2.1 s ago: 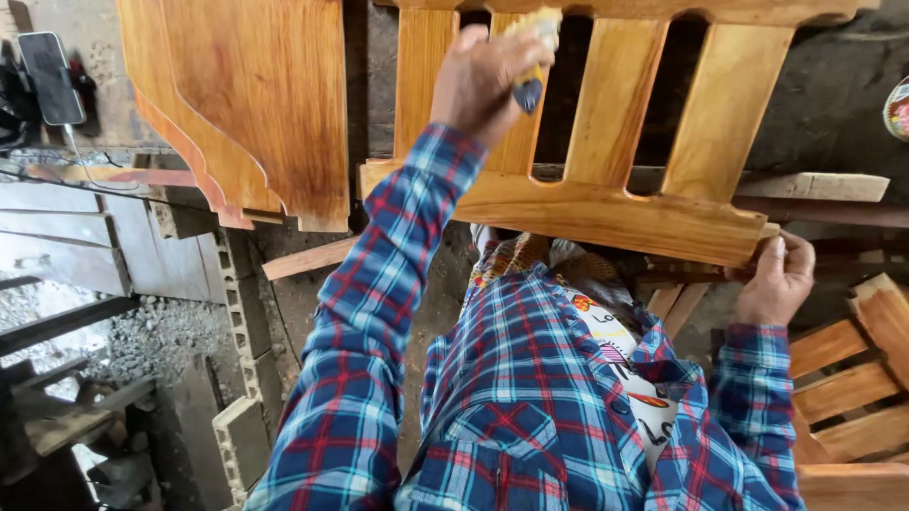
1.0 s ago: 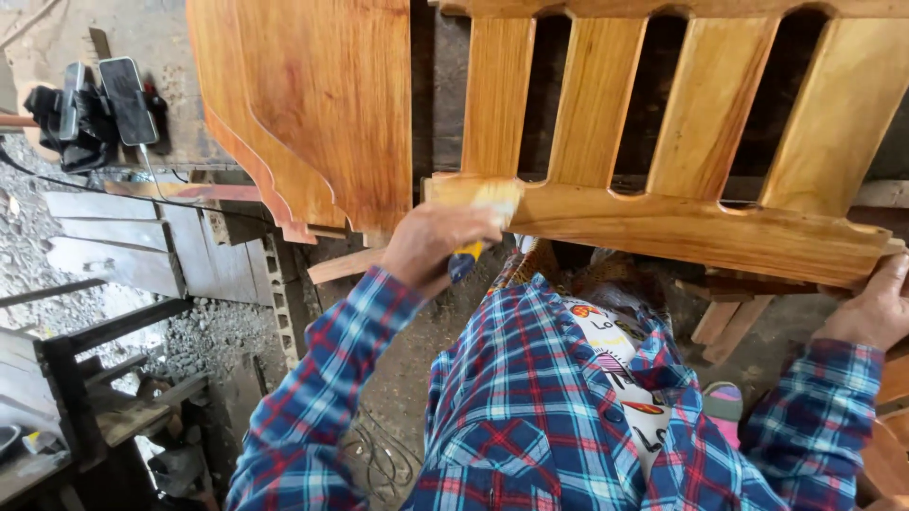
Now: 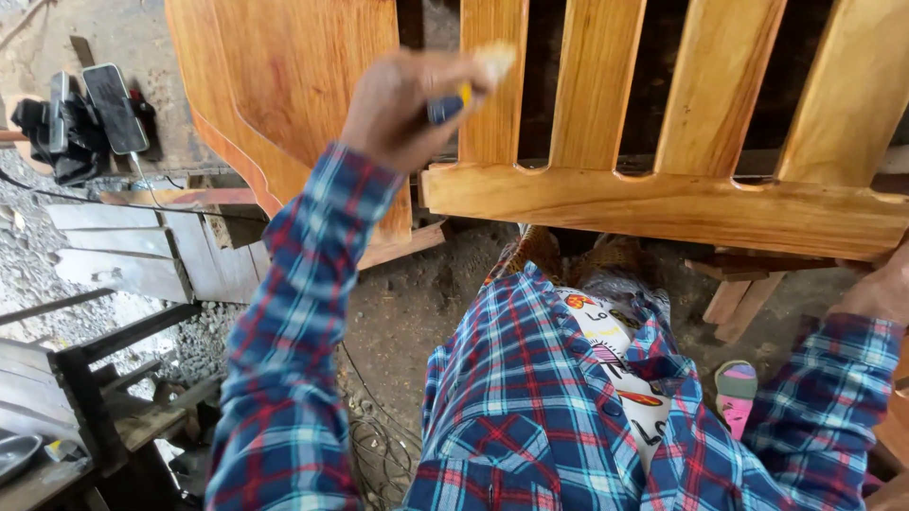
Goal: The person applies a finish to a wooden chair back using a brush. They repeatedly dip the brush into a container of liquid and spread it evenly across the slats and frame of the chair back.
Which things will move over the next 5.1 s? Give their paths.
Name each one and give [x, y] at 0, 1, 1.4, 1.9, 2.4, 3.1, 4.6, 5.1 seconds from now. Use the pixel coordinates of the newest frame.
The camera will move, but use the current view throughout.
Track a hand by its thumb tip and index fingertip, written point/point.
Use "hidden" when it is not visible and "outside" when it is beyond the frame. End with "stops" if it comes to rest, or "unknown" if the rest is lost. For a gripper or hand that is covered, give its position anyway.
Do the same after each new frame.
paintbrush with yellow and dark blue handle: [469, 88] [458, 130] [455, 144] [481, 22] [494, 207] [482, 169] outside outside

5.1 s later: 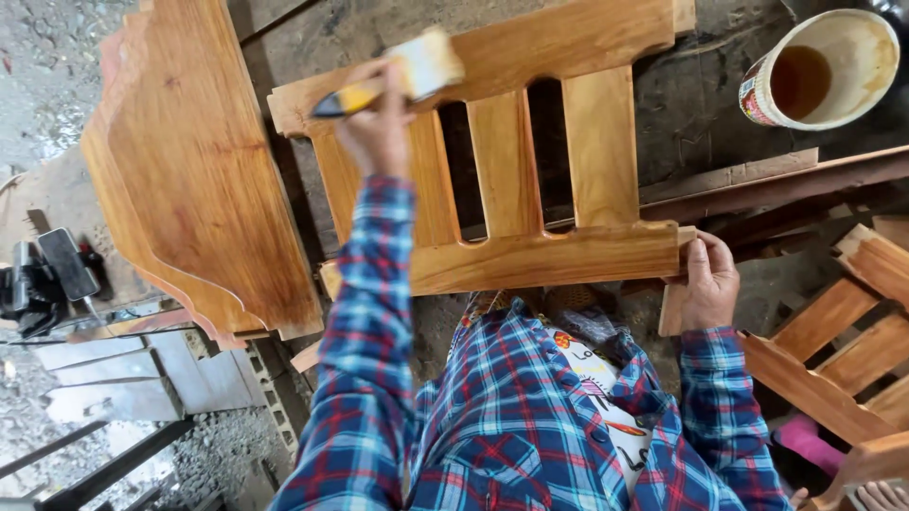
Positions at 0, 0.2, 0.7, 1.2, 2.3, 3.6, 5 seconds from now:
paintbrush with yellow and dark blue handle: [389, 84] [314, 114] [591, 23] [358, 102] [248, 117] [426, 100] [375, 87]
left hand: [398, 71]/[392, 67] [322, 94]/[318, 95] [611, 16]/[606, 16] [365, 81]/[364, 85] [257, 102]/[262, 109] [435, 93]/[434, 94] [389, 70]/[384, 71]

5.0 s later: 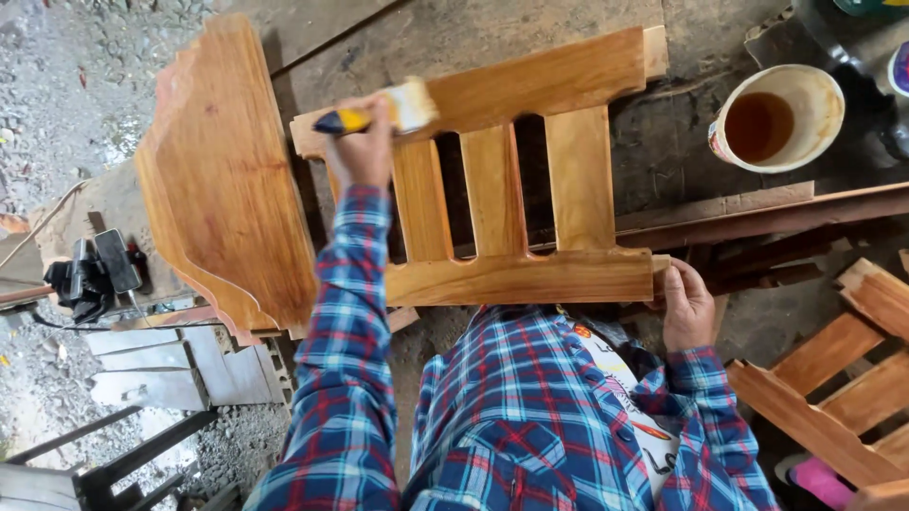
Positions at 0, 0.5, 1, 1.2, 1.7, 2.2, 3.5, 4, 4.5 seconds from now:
paintbrush with yellow and dark blue handle: [375, 115] [562, 90] [312, 149] [264, 151] [450, 91] [453, 107] [576, 198] [592, 273] [498, 175]
left hand: [387, 101]/[383, 101] [577, 84]/[574, 85] [319, 134]/[315, 139] [267, 135]/[266, 140] [473, 84]/[472, 75] [463, 98]/[457, 93] [587, 214]/[590, 205] [592, 278]/[598, 271] [518, 174]/[512, 183]

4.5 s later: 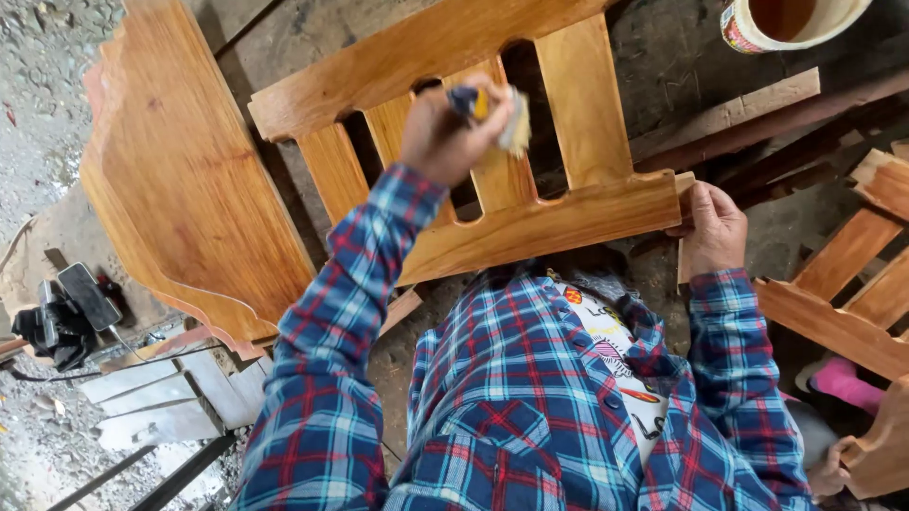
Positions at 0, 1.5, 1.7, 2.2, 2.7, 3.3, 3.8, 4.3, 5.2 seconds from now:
paintbrush with yellow and dark blue handle: [490, 109] [514, 229] [466, 132] [471, 247] [370, 182] [350, 170] [272, 121] [277, 195] [272, 117]
slatted wooden chair back: [454, 142] [452, 135] [451, 139] [443, 147] [427, 157] stops
left hand: [512, 104]/[508, 117] [514, 242]/[525, 237] [484, 145]/[485, 136] [475, 246]/[482, 240] [366, 199]/[385, 193] [367, 163]/[371, 173] [285, 107]/[289, 123] [286, 196]/[288, 201] [297, 126]/[280, 125]
right hand: [701, 185]/[684, 192] [710, 176]/[695, 204] [707, 179]/[696, 209] [717, 173]/[690, 183] [696, 240]/[672, 227] [683, 278]/[667, 266] [670, 316]/[666, 312] [644, 296]/[643, 292] [631, 336]/[631, 330]

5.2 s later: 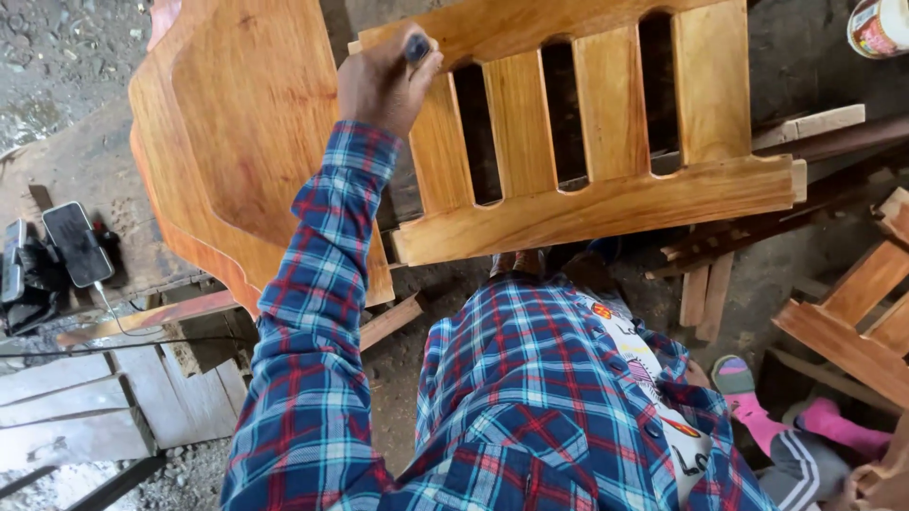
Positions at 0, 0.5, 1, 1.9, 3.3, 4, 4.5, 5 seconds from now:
paintbrush with yellow and dark blue handle: [418, 50] [440, 156] [415, 69] [796, 88] [788, 207] [759, 24] [832, 64] [857, 145]
slatted wooden chair back: [568, 114] [568, 114] [568, 114] [595, 113] [572, 121] [574, 122] [581, 122] [573, 122]
left hand: [440, 64]/[423, 60] [471, 154]/[447, 161] [431, 49]/[417, 75] [819, 90]/[807, 94] [816, 217]/[812, 212] [775, 27]/[778, 23] [855, 69]/[844, 75] [848, 156]/[841, 145]
right hand: [681, 349]/[677, 344] [656, 352]/[662, 350] [661, 349]/[659, 348] [819, 196]/[803, 180] [786, 199]/[777, 187] [795, 194]/[783, 185] [804, 194]/[788, 185] [786, 219]/[785, 201]

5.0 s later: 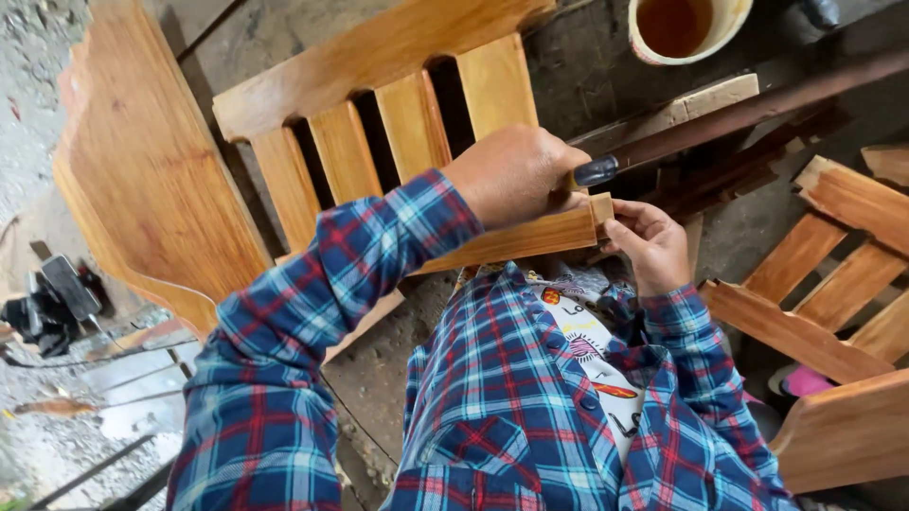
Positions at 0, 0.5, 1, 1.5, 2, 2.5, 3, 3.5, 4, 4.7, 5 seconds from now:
paintbrush with yellow and dark blue handle: [579, 176] [525, 5] [528, 141] [530, 231] [360, 105] [417, 269] [310, 249] [318, 201] [244, 190] [226, 212] [235, 212]
left hand: [573, 188]/[565, 178] [547, 32]/[545, 38] [541, 29]/[520, 42] [552, 242]/[553, 227] [385, 100]/[378, 92] [429, 280]/[435, 269] [323, 253]/[321, 242] [328, 205]/[325, 196] [266, 199]/[258, 193] [243, 215]/[234, 204] [243, 212]/[246, 219]
right hand: [607, 224]/[611, 204] [609, 225]/[611, 202] [618, 218]/[621, 197] [618, 203]/[624, 181] [624, 190]/[630, 179] [622, 227]/[631, 210] [622, 285]/[629, 276] [601, 330]/[606, 322] [572, 293]/[579, 282] [538, 282]/[542, 272] [544, 284]/[546, 275]

